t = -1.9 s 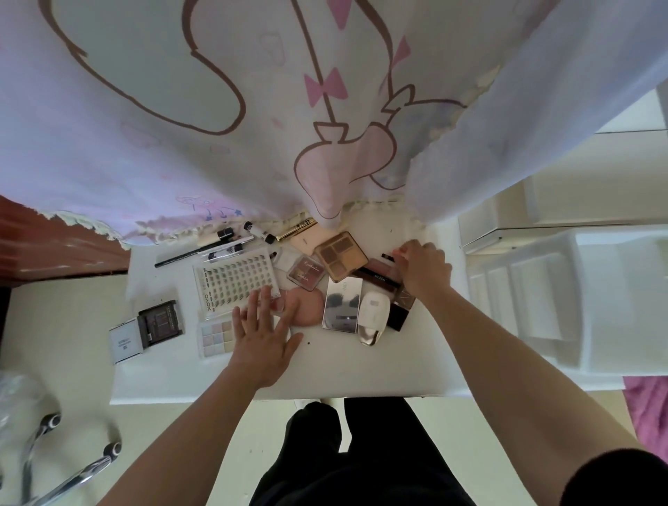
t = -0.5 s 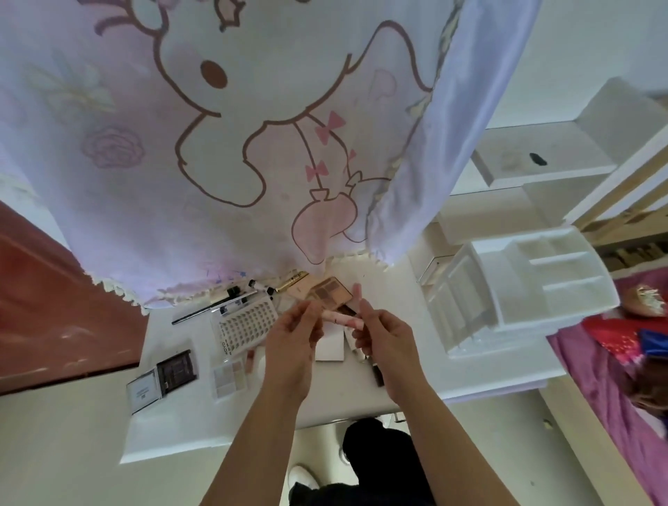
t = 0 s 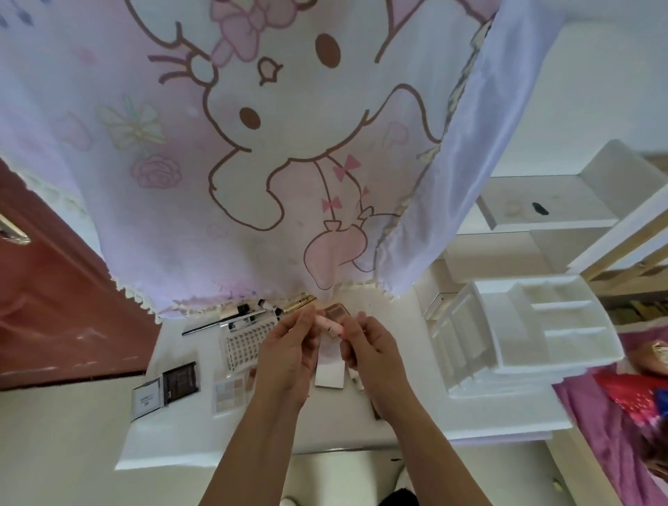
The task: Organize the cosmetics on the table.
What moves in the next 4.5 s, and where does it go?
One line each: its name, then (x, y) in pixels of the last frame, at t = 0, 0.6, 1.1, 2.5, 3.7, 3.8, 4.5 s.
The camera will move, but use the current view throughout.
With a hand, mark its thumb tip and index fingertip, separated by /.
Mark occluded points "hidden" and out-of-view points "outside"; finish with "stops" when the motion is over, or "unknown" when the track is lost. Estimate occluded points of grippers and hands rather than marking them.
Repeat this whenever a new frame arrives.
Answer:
pink lipstick with silver neck: (334, 328) (358, 311) (356, 311) (362, 302) (372, 319) (376, 320) (421, 325)
pale pink lipstick cap: (322, 321) (347, 303) (345, 299) (352, 292) (357, 306) (359, 306) (390, 313)
left hand: (313, 314)/(317, 312) (347, 284)/(341, 293) (336, 291)/(344, 280) (350, 278)/(353, 279) (352, 285)/(364, 285) (355, 285)/(367, 286) (388, 301)/(383, 299)
right hand: (347, 316)/(344, 341) (365, 318)/(362, 314) (370, 304)/(353, 332) (374, 301)/(352, 319) (382, 320)/(371, 341) (383, 323)/(370, 335) (416, 334)/(414, 332)

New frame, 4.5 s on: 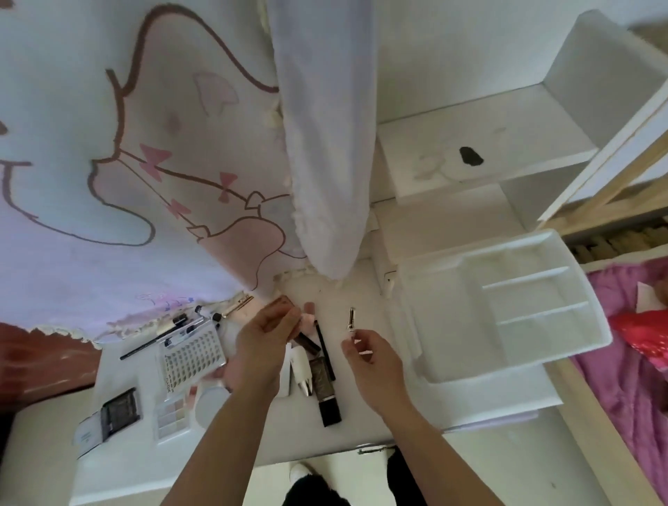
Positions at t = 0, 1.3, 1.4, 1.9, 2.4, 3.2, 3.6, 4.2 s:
pink lipstick with silver neck: (353, 326) (371, 288) stops
pale pink lipstick cap: (306, 322) (353, 287) (356, 287) stops
pink lip gloss tube: (310, 309) (310, 309) (310, 309) (310, 309) (310, 309) (252, 333) (246, 361) (238, 359)
thin black makeup pencil: (325, 349) (325, 349) (325, 349) (320, 338) (311, 328) (339, 344) stops
left hand: (297, 311)/(294, 307) (352, 290)/(346, 290) (351, 288)/(347, 285) (259, 367)/(264, 360) (251, 371)/(252, 365) (212, 341)/(218, 338) (222, 338)/(234, 361) (228, 340)/(223, 362)
right hand: (346, 339)/(347, 334) (366, 299)/(372, 296) (365, 311)/(376, 301) (329, 348)/(335, 347) (302, 338)/(310, 324) (243, 332)/(245, 347) (247, 344)/(242, 382) (230, 356)/(242, 361)

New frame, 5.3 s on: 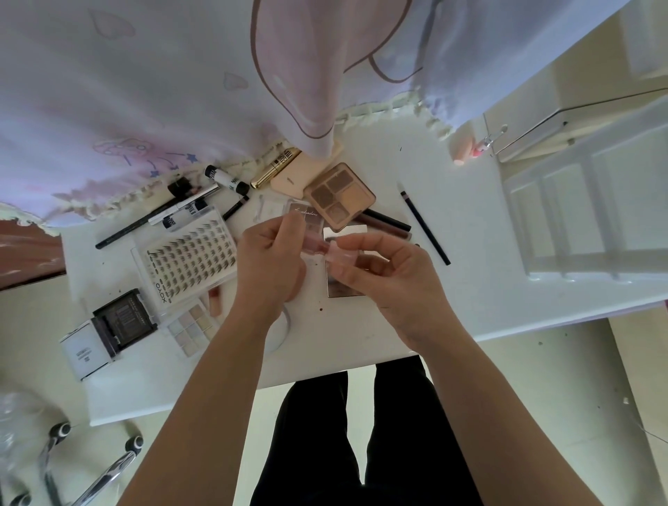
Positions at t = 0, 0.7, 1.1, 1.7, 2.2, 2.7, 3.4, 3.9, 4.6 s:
pink lip gloss tube: (327, 249) (341, 238) (396, 173) (441, 151) (443, 157) stops
gold mascara tube: (274, 168) (274, 168) (274, 168) (274, 168) (283, 161) (256, 197) (299, 263) (312, 267) (318, 259)
left hand: (294, 218)/(326, 233) (309, 208)/(338, 234) (409, 172)/(393, 206) (455, 142)/(446, 188) (284, 182)/(276, 165) (245, 200)/(241, 188) (256, 244)/(259, 240) (275, 237)/(283, 234) (279, 224)/(288, 227)
right hand: (329, 268)/(335, 249) (362, 260)/(372, 220) (450, 218)/(456, 199) (465, 218)/(458, 204) (415, 203)/(414, 189) (341, 204)/(334, 215) (307, 246)/(306, 286) (329, 246)/(306, 286) (324, 249)/(310, 283)

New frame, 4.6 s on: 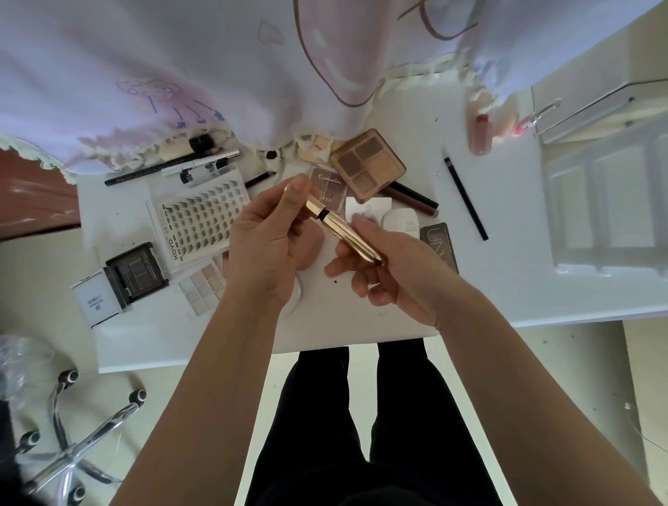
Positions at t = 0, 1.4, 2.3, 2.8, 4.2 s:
gold mascara tube: (340, 227) (365, 220) (483, 174) (481, 165) (477, 159)
beige concealer tube with black cap: (202, 142) (202, 142) (202, 142) (202, 142) outside
left hand: (305, 184)/(314, 188) (315, 169)/(317, 175) (440, 165)/(428, 137) (411, 169)/(415, 162) outside
right hand: (350, 215)/(331, 250) (374, 235)/(373, 236) (488, 185)/(482, 183) (478, 182)/(486, 165) outside/(29, 38)

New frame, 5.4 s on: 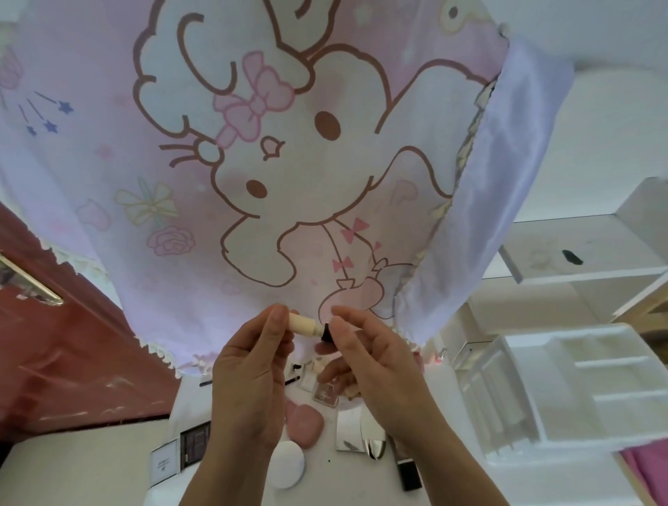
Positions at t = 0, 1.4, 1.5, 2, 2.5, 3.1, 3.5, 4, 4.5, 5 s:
beige concealer tube with black cap: (310, 328) (376, 386) (386, 395) (397, 382) (405, 386) (406, 384) (406, 384) (406, 384) hidden hidden
white lash glue tube with black ends: (260, 374) (260, 374) (260, 374) (260, 374) (260, 374) (260, 374) (259, 375) (245, 346) (248, 298) (285, 324)
left hand: (278, 316)/(286, 308) (373, 395)/(384, 385) (385, 401)/(392, 397) (404, 396)/(409, 404) (403, 383)/(400, 395) (238, 408)/(233, 393) (234, 387)/(242, 375) (221, 356)/(226, 340) (221, 294)/(230, 282) (258, 308)/(274, 316)
right hand: (331, 331)/(325, 313) (403, 370)/(400, 368) (418, 377)/(417, 375) (439, 463)/(444, 427) (439, 446)/(439, 423) (295, 394)/(294, 389) (273, 382)/(273, 365) (251, 348)/(251, 339) (260, 280)/(259, 297) (298, 315)/(302, 304)

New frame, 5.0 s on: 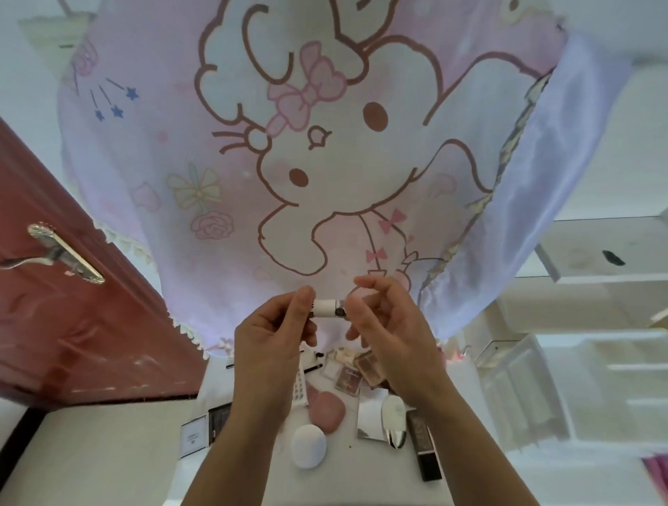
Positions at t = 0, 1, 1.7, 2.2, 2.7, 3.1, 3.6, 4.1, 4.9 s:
white lash glue tube with black ends: (329, 308) (344, 325) (342, 324) (338, 323) (324, 321) (331, 321) (387, 353) (430, 389) (418, 378)
left hand: (307, 290)/(320, 298) (315, 303)/(325, 307) (314, 304)/(324, 307) (308, 303)/(318, 306) (297, 302)/(307, 306) (307, 309)/(315, 307) (385, 368)/(392, 349) (432, 407)/(434, 409) (414, 384)/(404, 376)
right hand: (348, 297)/(347, 289) (361, 345)/(364, 308) (369, 320)/(356, 324) (369, 319)/(354, 316) (361, 336)/(356, 313) (362, 337)/(359, 312) (420, 352)/(415, 323) (479, 455)/(479, 430) (464, 455)/(462, 429)

